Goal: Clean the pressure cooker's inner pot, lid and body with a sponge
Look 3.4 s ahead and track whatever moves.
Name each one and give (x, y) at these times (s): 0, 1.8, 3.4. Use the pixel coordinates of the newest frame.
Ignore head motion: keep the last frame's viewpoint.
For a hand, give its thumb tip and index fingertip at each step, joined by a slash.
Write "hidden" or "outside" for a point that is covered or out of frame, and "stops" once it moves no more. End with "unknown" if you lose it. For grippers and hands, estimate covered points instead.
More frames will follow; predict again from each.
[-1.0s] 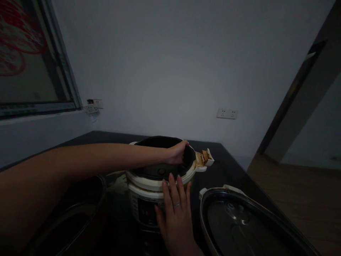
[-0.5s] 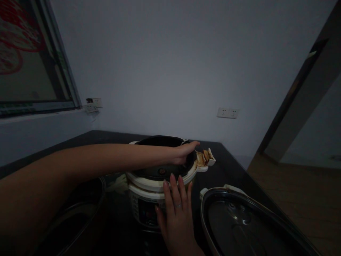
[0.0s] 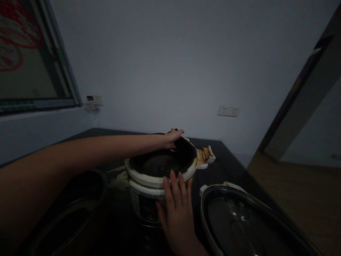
black sponge cloth with white tag: (176, 135) (155, 139) hidden
left hand: (187, 131)/(181, 131) (146, 153)/(153, 157) (148, 160)/(150, 159)

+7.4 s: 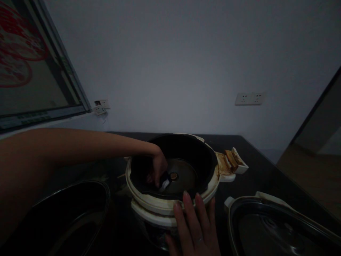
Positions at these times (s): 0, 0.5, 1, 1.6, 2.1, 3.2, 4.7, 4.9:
black sponge cloth with white tag: (162, 181) (187, 186) (180, 179) (173, 172) (179, 172) (184, 167) (150, 149) (151, 149)
left hand: (155, 190)/(151, 183) (181, 194)/(178, 195) unknown

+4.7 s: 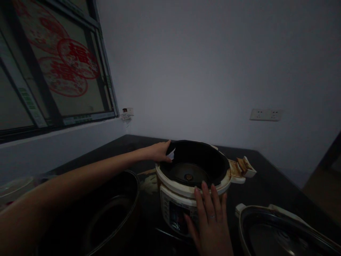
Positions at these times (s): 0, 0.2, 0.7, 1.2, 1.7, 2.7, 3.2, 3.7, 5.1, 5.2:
black sponge cloth with white tag: (171, 151) (171, 151) (161, 140) (163, 144) (164, 146) (156, 159) (174, 180) (225, 201) (230, 186) (230, 171)
left hand: (171, 163)/(172, 144) (167, 160)/(173, 143) (158, 144)/(161, 145) (165, 146)/(170, 144) (163, 147)/(170, 144) (161, 164)/(165, 150) (171, 218)/(191, 189) (222, 217)/(239, 187) (219, 185)/(233, 175) (220, 172)/(230, 168)
right hand: (190, 209)/(197, 191) (189, 209)/(196, 190) (189, 210)/(196, 190) (190, 209)/(196, 190) (190, 208)/(196, 191) (190, 212)/(196, 188) (199, 233)/(192, 207) (208, 246)/(200, 225) outside/(194, 230) outside/(194, 229)

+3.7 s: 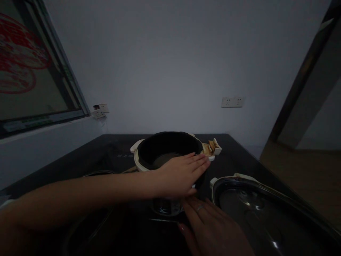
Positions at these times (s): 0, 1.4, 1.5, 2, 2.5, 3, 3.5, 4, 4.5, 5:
black sponge cloth with white tag: (198, 178) (202, 164) (202, 152) (209, 147) (209, 146) (191, 132) (192, 133) (188, 132) (172, 129) (155, 131)
left hand: (197, 191)/(209, 164) (193, 165)/(205, 155) (194, 155)/(202, 150) (207, 150)/(203, 150) (207, 150)/(205, 148) (186, 134)/(191, 135) (190, 135)/(193, 136) (185, 135)/(184, 137) (170, 132)/(170, 133) (151, 134)/(156, 134)
right hand: (185, 217)/(179, 202) (177, 233)/(174, 208) (177, 234)/(174, 207) (169, 237)/(171, 208) (168, 238)/(170, 210) (161, 239)/(168, 207) unknown

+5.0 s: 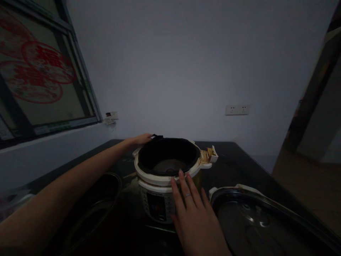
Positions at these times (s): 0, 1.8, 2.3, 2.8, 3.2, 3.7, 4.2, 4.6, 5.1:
black sponge cloth with white tag: (157, 137) (137, 179) (137, 178) (137, 178) (138, 179) (142, 184) (164, 188) (170, 188) (178, 214)
left hand: (153, 141)/(158, 140) (146, 185)/(148, 171) unknown
right hand: (181, 206)/(171, 181) (177, 204)/(173, 181) (171, 202)/(172, 180) (171, 202)/(169, 178) (166, 203)/(167, 178) (171, 201)/(172, 180) (192, 205)/(170, 176) (193, 202)/(172, 174) (192, 202)/(173, 173)

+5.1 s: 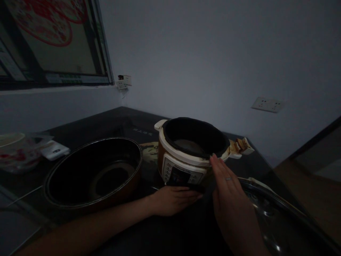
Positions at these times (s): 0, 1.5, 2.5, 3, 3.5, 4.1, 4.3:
black sponge cloth with white tag: (194, 189) (161, 182) (157, 144) (157, 141) (158, 152) (157, 148) (158, 139)
left hand: (186, 205)/(199, 203) (177, 186)/(161, 174) (158, 148)/(159, 140) (156, 144)/(162, 140) (157, 158)/(159, 148) (155, 148)/(159, 141) (157, 142)/(159, 136)
right hand: (223, 187)/(213, 157) (210, 183)/(204, 161) (210, 184)/(205, 159) (211, 184)/(204, 163) (211, 186)/(202, 163) (198, 168)/(198, 148) (176, 153)/(178, 139)

